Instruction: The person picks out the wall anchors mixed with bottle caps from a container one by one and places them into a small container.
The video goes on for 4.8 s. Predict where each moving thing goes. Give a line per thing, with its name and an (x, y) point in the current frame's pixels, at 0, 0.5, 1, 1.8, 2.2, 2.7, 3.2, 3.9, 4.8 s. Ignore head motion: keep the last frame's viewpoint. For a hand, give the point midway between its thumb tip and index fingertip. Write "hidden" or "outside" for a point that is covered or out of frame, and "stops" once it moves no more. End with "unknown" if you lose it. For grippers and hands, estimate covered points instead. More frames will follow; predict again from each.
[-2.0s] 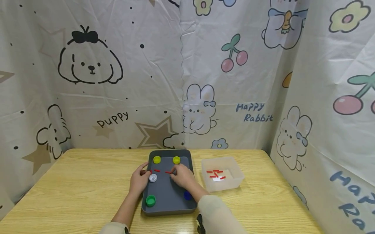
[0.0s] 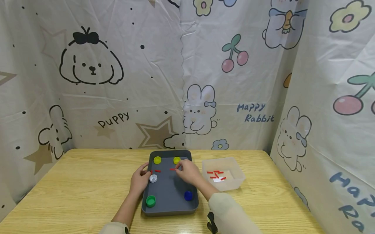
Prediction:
red wall anchor: (173, 170) (175, 169) (184, 167) (202, 167) (212, 167) (223, 169) (226, 169) hidden hidden
right hand: (175, 169) (178, 168) (187, 166) (205, 166) (214, 168) (225, 168) (228, 168) (226, 164) (204, 160)

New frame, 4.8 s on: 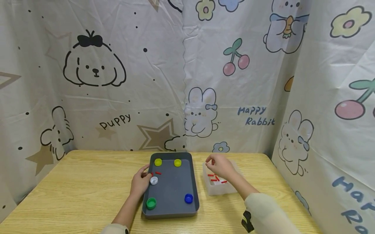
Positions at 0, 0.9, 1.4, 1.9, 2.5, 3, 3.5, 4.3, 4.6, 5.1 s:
red wall anchor: (158, 173) (158, 173) (158, 173) (158, 173) (158, 173) (158, 173) (158, 172) (169, 168) (172, 167) (184, 164)
right hand: (205, 163) (180, 165) (169, 168) (164, 173) (160, 173) (160, 173) (162, 172) (172, 167) (175, 166) (187, 164)

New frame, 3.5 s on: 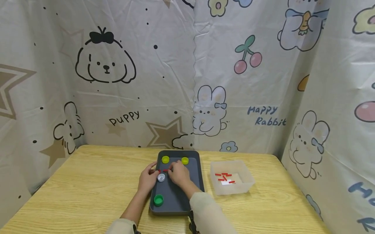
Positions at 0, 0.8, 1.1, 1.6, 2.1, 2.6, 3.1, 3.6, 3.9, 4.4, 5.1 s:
red wall anchor: (166, 170) (177, 166) (180, 165) (192, 163) (210, 164) (229, 168) (238, 169) (236, 169) (236, 169) (235, 176) (235, 176)
right hand: (169, 169) (179, 165) (183, 164) (195, 163) (212, 163) (231, 167) (239, 169) (238, 168) (238, 168) (235, 165) (202, 161)

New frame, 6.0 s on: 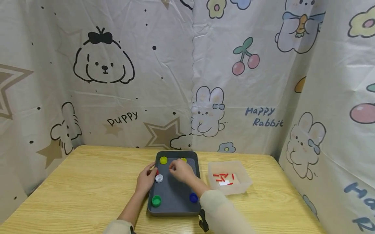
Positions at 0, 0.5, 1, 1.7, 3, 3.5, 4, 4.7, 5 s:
red wall anchor: (158, 172) (158, 172) (158, 172) (158, 173) (168, 165) (180, 163) (194, 158) (217, 160) (226, 163)
right hand: (170, 169) (163, 172) (163, 171) (159, 171) (167, 167) (179, 164) (193, 159) (215, 160) (224, 163)

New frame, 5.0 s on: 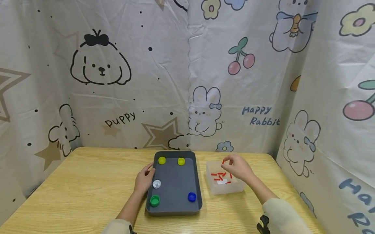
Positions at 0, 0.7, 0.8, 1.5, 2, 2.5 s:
red wall anchor: (223, 162) (231, 167) (231, 167) (230, 169) (229, 169) (223, 173)
right hand: (221, 162) (229, 166) (229, 167) stops

